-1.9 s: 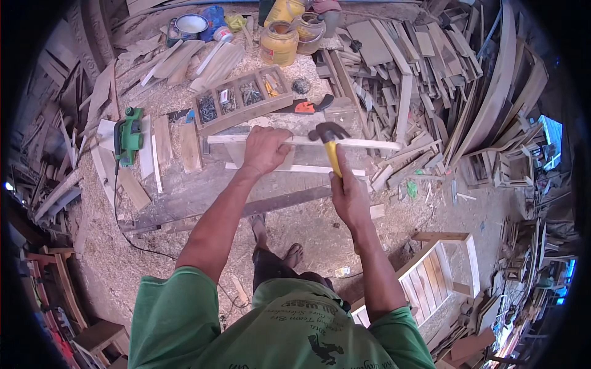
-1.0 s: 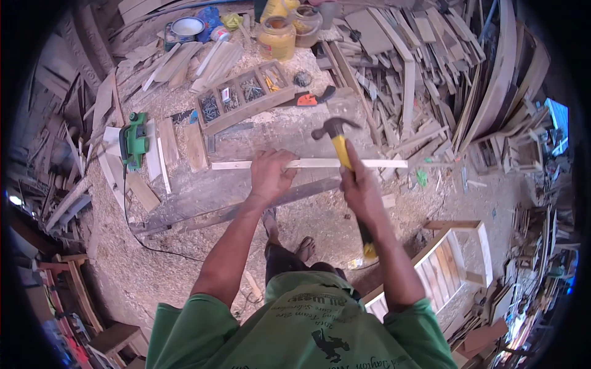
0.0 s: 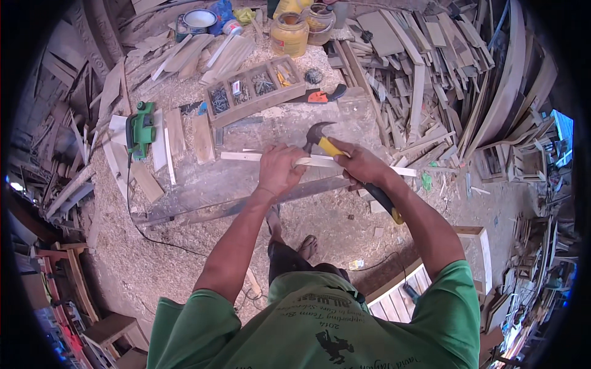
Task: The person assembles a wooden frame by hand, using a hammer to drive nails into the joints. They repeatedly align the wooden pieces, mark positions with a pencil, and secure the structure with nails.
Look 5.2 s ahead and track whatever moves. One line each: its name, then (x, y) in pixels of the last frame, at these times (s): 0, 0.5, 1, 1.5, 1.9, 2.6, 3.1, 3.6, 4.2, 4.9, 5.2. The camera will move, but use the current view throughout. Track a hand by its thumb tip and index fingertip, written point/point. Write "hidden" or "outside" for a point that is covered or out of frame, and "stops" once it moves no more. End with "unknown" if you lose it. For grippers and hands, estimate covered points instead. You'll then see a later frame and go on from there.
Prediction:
claw hammer with yellow and black handle: (354, 167) (352, 168) (341, 167) (348, 169) (346, 165) (344, 168) (381, 193) (360, 142) (340, 134) (350, 127) (347, 130)
wooden frame of two rails and two cross slats: (316, 166) (319, 145) (316, 147) (318, 149) (319, 144) (321, 145) (331, 125) (264, 140) (272, 144) (297, 137) (288, 142)
left hand: (306, 167)/(306, 158) (310, 142)/(309, 131) (313, 142)/(310, 131) (311, 143)/(311, 125) (311, 145)/(310, 115) (311, 144)/(310, 112) (292, 111)/(294, 114) (216, 165)/(221, 165) (224, 99)/(222, 97) (230, 84)/(231, 81) (302, 122)/(304, 122)
right hand: (336, 155)/(332, 137) (348, 173)/(361, 141) (345, 173)/(347, 142) (346, 176)/(352, 142) (347, 174)/(353, 149) (341, 174)/(349, 146) (386, 173)/(381, 168) (348, 149)/(352, 137) (336, 142)/(332, 128) (334, 129)/(338, 125) (333, 129)/(337, 121)

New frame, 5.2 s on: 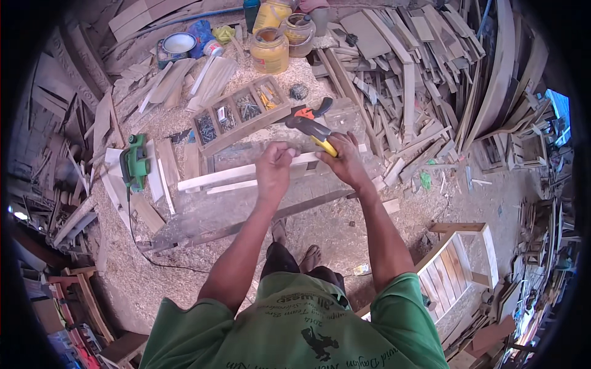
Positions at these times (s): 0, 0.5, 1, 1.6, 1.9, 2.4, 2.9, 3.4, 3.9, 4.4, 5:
claw hammer with yellow and black handle: (332, 153) (347, 201) (328, 174) (329, 177) (345, 210) (327, 225) (341, 173) (337, 183) (331, 187) (340, 184) (356, 164)
left hand: (286, 150)/(288, 150) (297, 150)/(300, 148) (298, 150)/(299, 147) (301, 152)/(302, 147) (300, 153)/(298, 140) (300, 152)/(293, 141) (298, 159)/(293, 149) (300, 160)/(293, 149) (301, 161)/(296, 150) (301, 164)/(298, 153) (295, 164)/(290, 156)
right hand: (318, 155)/(323, 145) (340, 201)/(353, 174) (329, 183)/(328, 152) (329, 184)/(331, 153) (338, 212)/(343, 198) (322, 225)/(326, 212) (335, 178)/(346, 149) (334, 183)/(341, 154) (335, 181)/(336, 149) (342, 186)/(342, 155) (347, 173)/(358, 134)

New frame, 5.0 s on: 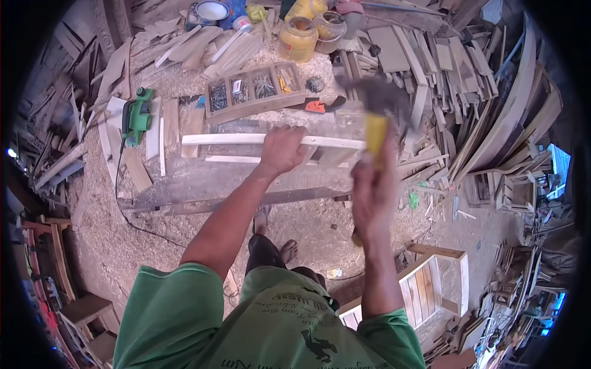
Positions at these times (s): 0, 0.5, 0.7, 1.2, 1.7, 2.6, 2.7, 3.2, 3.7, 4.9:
claw hammer with yellow and black handle: (373, 155) (399, 150) (341, 175) (343, 175) (341, 178) (339, 184) (338, 180) (336, 182) (331, 167) (346, 192)
wooden frame of two rails and two cross slats: (275, 149) (277, 150) (282, 150) (282, 153) (286, 149) (286, 149) (286, 149) (286, 149) (285, 148) (283, 168)
small metal nail: hidden hidden hidden hidden hidden hidden (236, 82) (303, 140) (306, 139) hidden
left hand: (304, 149)/(301, 139) (306, 149)/(304, 139) (311, 150)/(309, 140) (311, 150)/(311, 131) (289, 126)/(292, 118) (222, 82)/(223, 81) (238, 82)/(239, 82) (299, 141)/(302, 140) (303, 140)/(306, 136) (291, 181)/(296, 169)
right hand: (363, 161)/(382, 128) (372, 162)/(387, 136) (346, 184)/(355, 165) (340, 179)/(351, 152) (337, 186)/(347, 165) (332, 191)/(343, 172) (333, 189)/(345, 169) (331, 186)/(346, 161) (332, 176)/(343, 143) (343, 199)/(348, 172)

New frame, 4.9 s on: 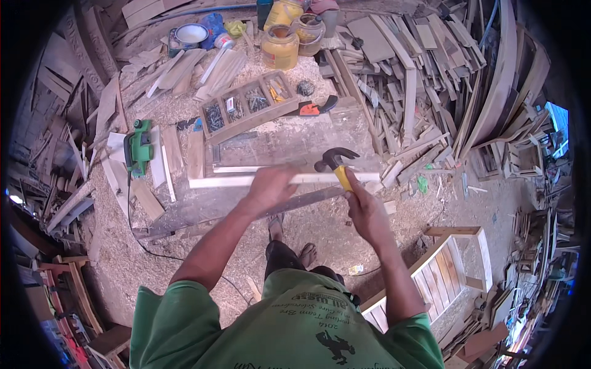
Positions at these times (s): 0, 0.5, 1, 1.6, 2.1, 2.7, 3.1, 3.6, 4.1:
claw hammer with yellow and black handle: (349, 188) (348, 199) (355, 180) (380, 192) (340, 184) (343, 173) (339, 178) (342, 179) (353, 188)
wooden frame of two rails and two cross slats: (286, 175) (288, 201) (284, 172) (287, 168) (286, 168) (287, 169) (288, 167) (288, 171) (287, 174)
left hand: (296, 187)/(298, 174) (303, 223)/(307, 210) (300, 173)/(300, 164) (303, 168)/(301, 159) (304, 167)/(301, 158) (302, 165)/(301, 154) (305, 171)/(304, 159) (305, 169)/(303, 157) (305, 181)/(303, 170)
right hand: (348, 196)/(348, 169) (333, 193)/(323, 175) (349, 184)/(361, 153) (362, 196)/(367, 171) (347, 194)/(348, 168) (344, 182)/(350, 151) (340, 191)/(343, 166) (343, 187)/(350, 157) (353, 198)/(369, 168)

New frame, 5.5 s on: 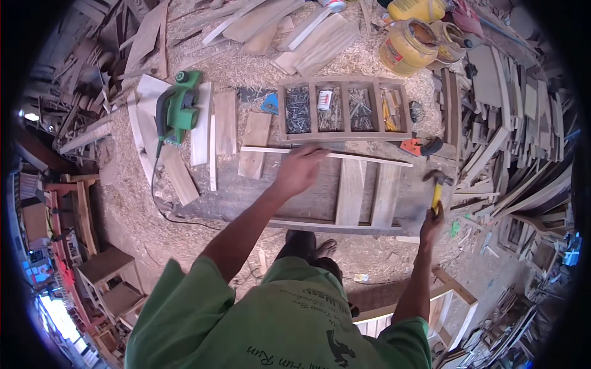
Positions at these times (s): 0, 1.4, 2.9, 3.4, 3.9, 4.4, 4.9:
thin pale wooden strip: (212, 153) (292, 215) (295, 214) (295, 214) (295, 213) (295, 214) (298, 224)
yellow pencil: hidden hidden (332, 231) (332, 231) (331, 231) (333, 232) (348, 231)
left hand: (315, 164)/(326, 154) (306, 220)/(318, 207) (311, 218)/(317, 210) (311, 218)/(317, 209) (311, 217)/(317, 209) (311, 218)/(317, 210) (311, 228)/(319, 217)
right hand: (431, 209)/(441, 199) (448, 351)/(463, 353) (331, 232)/(329, 225) (331, 232)/(327, 224) (332, 231)/(328, 224) (332, 233)/(328, 224) (345, 232)/(342, 225)

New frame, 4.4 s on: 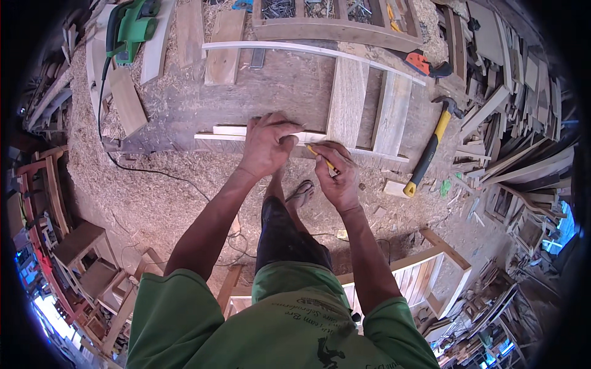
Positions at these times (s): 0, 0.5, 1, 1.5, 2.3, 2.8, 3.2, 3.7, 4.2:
thin pale wooden strip: (270, 133) (273, 147) (270, 72) (277, 69) (274, 68) (274, 68) (273, 68) (273, 69) (250, 96)
yellow pencil: (322, 159) (342, 158) (363, 127) (364, 83) (338, 77) (338, 78) (338, 77) (337, 76) (417, 83)
left hand: (291, 141)/(300, 131) (291, 155)/(302, 140) (289, 85)/(308, 63) (290, 86)/(310, 64) (293, 82)/(309, 63) (292, 82)/(308, 65) (292, 81)/(308, 65) (293, 82)/(307, 66) (262, 114)/(277, 95)
right hand: (320, 160)/(316, 147) (339, 158)/(334, 150) (360, 126)/(355, 118) (361, 82)/(357, 75) (335, 78)/(330, 68) (334, 78)/(329, 68) (334, 79)/(329, 69) (333, 78)/(329, 69) (412, 74)/(402, 66)

